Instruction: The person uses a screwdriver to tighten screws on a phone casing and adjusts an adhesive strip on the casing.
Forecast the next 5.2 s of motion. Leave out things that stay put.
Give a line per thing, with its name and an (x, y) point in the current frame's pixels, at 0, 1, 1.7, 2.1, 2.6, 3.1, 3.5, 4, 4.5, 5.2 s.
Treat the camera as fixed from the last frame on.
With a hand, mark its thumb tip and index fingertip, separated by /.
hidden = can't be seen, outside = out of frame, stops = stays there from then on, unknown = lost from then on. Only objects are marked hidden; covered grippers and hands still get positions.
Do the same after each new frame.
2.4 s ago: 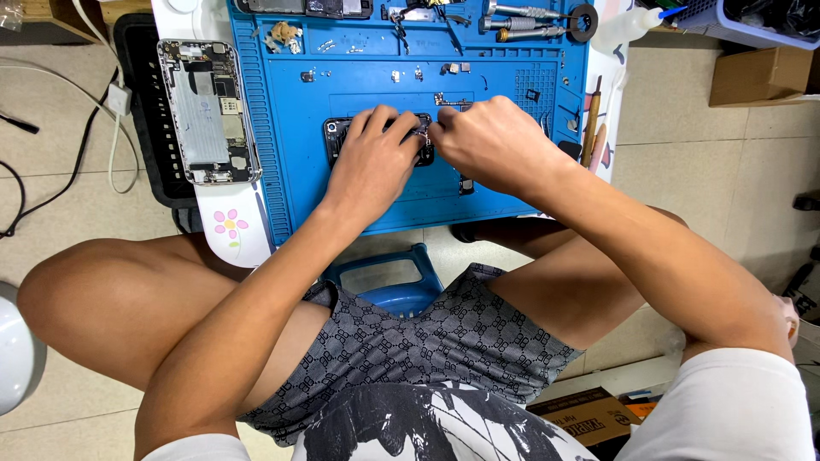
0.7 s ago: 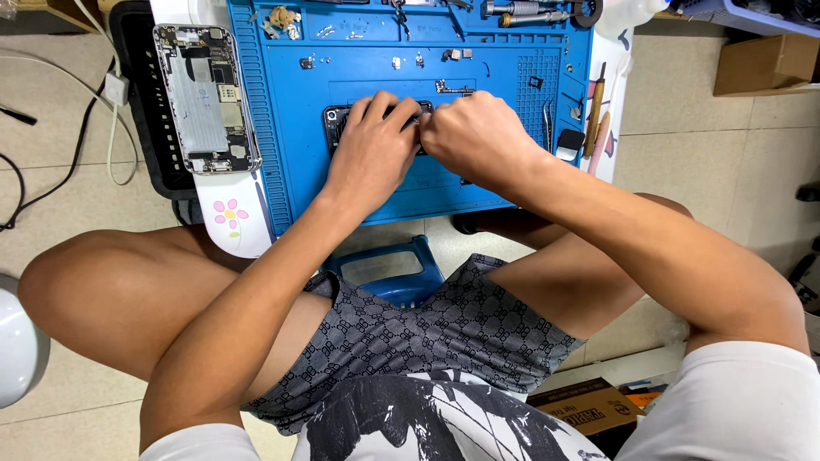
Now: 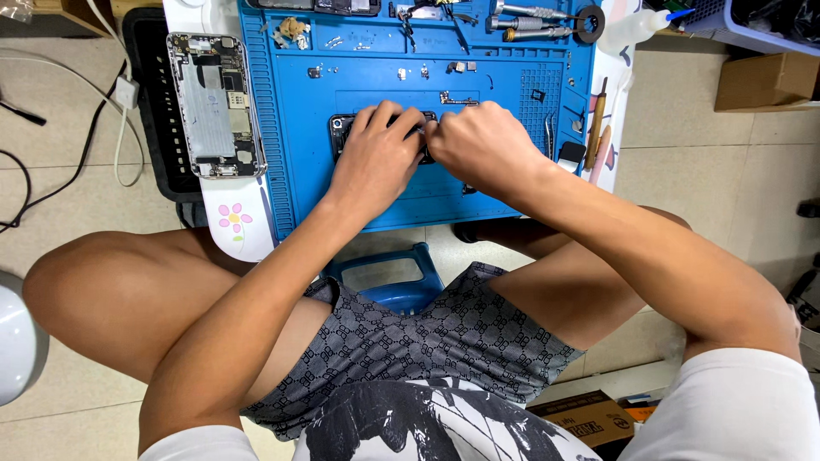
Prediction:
black phone casing: (383, 138) (386, 139) (386, 139) (384, 139) (386, 139) (388, 137) (386, 137) (386, 138) (387, 137) (401, 138)
left hand: (416, 154)/(414, 150) (417, 153)/(416, 148) (420, 150)/(414, 149) (418, 152)/(414, 148) (421, 153)/(414, 151) (424, 162)/(431, 147) (421, 162)/(427, 152) (422, 160)/(428, 150) (422, 162)/(428, 152) (428, 161)/(432, 146)
right hand: (455, 129)/(455, 138) (455, 127)/(447, 128) (458, 132)/(451, 135) (456, 129)/(448, 129) (449, 129)/(460, 144) (496, 126)/(497, 129) (505, 127)/(503, 133) (504, 130)/(501, 136) (499, 132)/(497, 137) (491, 132)/(488, 138)

